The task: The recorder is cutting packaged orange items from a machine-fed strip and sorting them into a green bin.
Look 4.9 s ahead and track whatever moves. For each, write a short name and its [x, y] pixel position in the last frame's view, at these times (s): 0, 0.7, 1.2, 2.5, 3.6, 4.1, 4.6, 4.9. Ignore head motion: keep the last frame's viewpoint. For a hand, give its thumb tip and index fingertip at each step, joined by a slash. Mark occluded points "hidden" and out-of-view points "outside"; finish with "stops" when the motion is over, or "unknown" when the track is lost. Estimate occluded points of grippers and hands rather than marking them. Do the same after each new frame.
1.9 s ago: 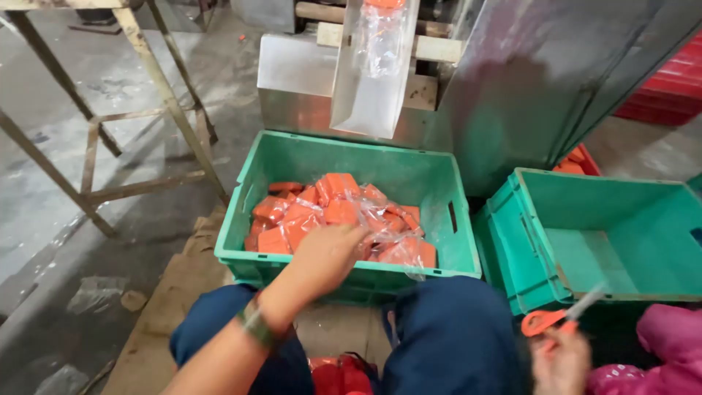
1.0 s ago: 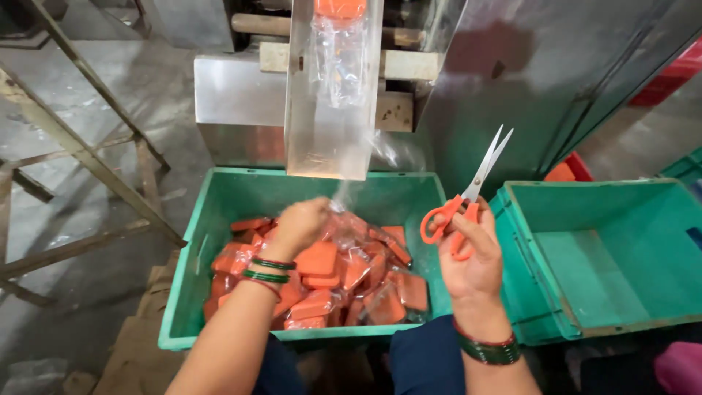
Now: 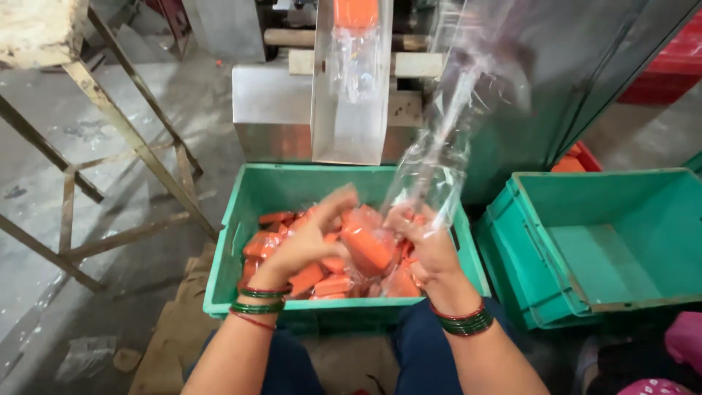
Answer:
orange-handled scissors: [417, 223] [413, 235] [423, 262] [419, 258] [369, 256] [356, 257] [358, 255] [357, 262]
orange bar with long film tail: [367, 241] [320, 226] [320, 261] [299, 278] [309, 266] [316, 268] [318, 268] [322, 274]
left hand: [352, 252]/[352, 192] [322, 224]/[318, 205] [322, 230]/[328, 231] [314, 228]/[316, 224] [330, 216]/[335, 211] [341, 223]/[345, 223] [344, 225]/[345, 221] [355, 230]/[355, 222]
right hand: [390, 219]/[394, 216] [429, 238]/[408, 232] [434, 291]/[422, 254] [416, 267]/[412, 224] [378, 273]/[368, 251] [366, 269]/[355, 245] [368, 267]/[356, 247] [360, 272]/[356, 251]

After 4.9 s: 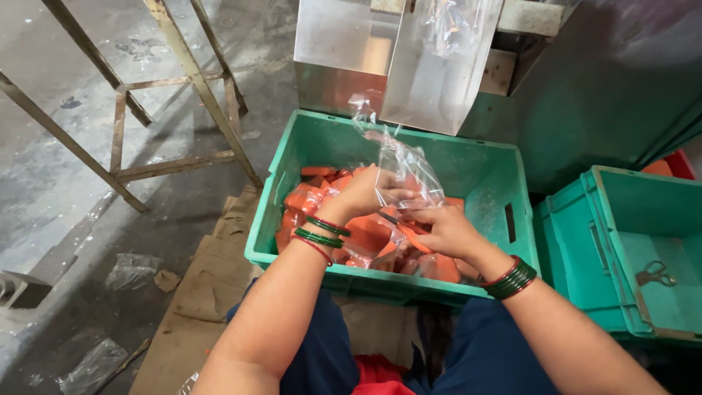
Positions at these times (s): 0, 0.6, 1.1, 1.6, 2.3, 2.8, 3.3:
orange-handled scissors: [404, 229] [437, 216] [441, 215] [459, 202] [439, 201] [422, 225] [360, 312]
film-wrapped orange bar: hidden hidden [365, 217] [372, 195] [389, 154] [366, 202] [357, 262]
left hand: [410, 196]/[410, 188] [359, 205]/[338, 201] [371, 245]/[344, 202] [373, 234]/[345, 170] [425, 181]/[350, 117] [340, 183]/[349, 159] [328, 275]/[338, 260]
right hand: [405, 241]/[404, 218] [433, 233]/[441, 210] [431, 232]/[441, 209] [441, 214]/[451, 190] [412, 216]/[453, 170] [421, 223]/[425, 201] [368, 321]/[361, 298]

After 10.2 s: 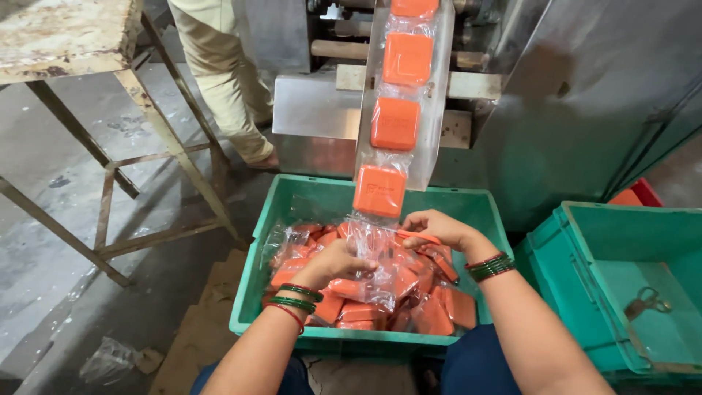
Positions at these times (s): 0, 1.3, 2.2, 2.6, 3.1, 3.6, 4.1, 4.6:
orange-handled scissors: [410, 235] [434, 232] [461, 242] [474, 233] [478, 228] stops
strip of wrapped orange bars: [395, 126] [394, 155] [394, 137] [402, 122] [410, 118] stops
left hand: [372, 263]/[369, 259] [372, 249]/[369, 232] [374, 236]/[344, 194] [374, 224]/[375, 211] [355, 204]/[353, 186] [373, 207]/[354, 187] [372, 210]/[349, 189] [366, 255]/[351, 220]
right hand: [406, 247]/[405, 238] [434, 250]/[431, 231] [460, 266]/[456, 244] [474, 259]/[469, 235] [475, 252]/[473, 228] stops

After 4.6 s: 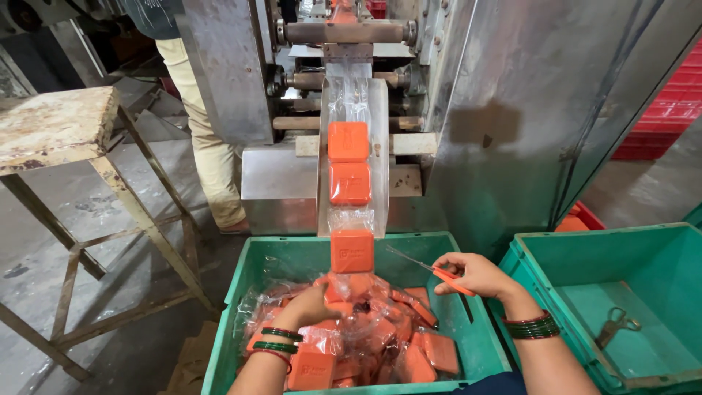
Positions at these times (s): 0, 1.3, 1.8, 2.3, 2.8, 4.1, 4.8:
orange-handled scissors: [437, 272] [431, 276] [432, 277] [408, 255] [364, 268] [478, 232] [471, 241]
left hand: [342, 316]/[325, 282] [325, 342]/[316, 314] [325, 340]/[315, 311] [370, 318]/[363, 284] [384, 305]/[376, 262] [340, 359]/[335, 324] [456, 353]/[444, 324]
right hand: [437, 293]/[434, 271] [433, 296]/[431, 275] [433, 297]/[432, 276] [399, 277]/[404, 258] [368, 296]/[376, 256] [466, 253]/[484, 233] [455, 268]/[477, 242]

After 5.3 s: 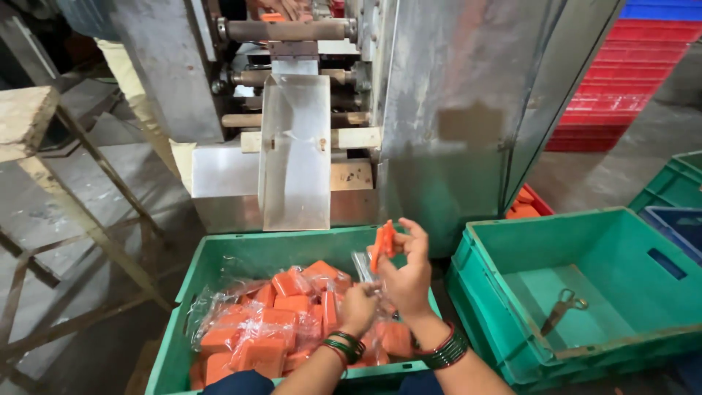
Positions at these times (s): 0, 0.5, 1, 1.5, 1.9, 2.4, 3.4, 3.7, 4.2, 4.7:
orange-handled scissors: [384, 241] [328, 260] [303, 260] [382, 234] [438, 245] [412, 253] [395, 272] [384, 270] [371, 282] [346, 293]
square orange bar: [393, 336] [263, 313] [275, 327] [317, 328] [331, 337] [334, 332] [348, 285] [347, 298] [336, 313] [304, 319]
clear plastic wrapper: [369, 274] [254, 215] [262, 216] [371, 178] [441, 200] [400, 224] [321, 277] [332, 263] [315, 295] [284, 282]
left hand: [383, 294]/[382, 288] [264, 243]/[264, 229] [204, 279]/[205, 263] [342, 350]/[351, 320] [337, 325]/[344, 309] [338, 335]/[344, 325] [313, 311]/[299, 283] [278, 298]/[267, 278] [316, 294]/[322, 302] [274, 284]/[282, 291]
right hand: [374, 253]/[400, 223] [319, 270]/[322, 231] [289, 285]/[290, 265] [370, 242]/[368, 248] [423, 245]/[422, 248] [400, 250]/[403, 250] [376, 267]/[370, 263] [377, 269]/[366, 267] [358, 282]/[350, 281] [325, 307]/[322, 297]

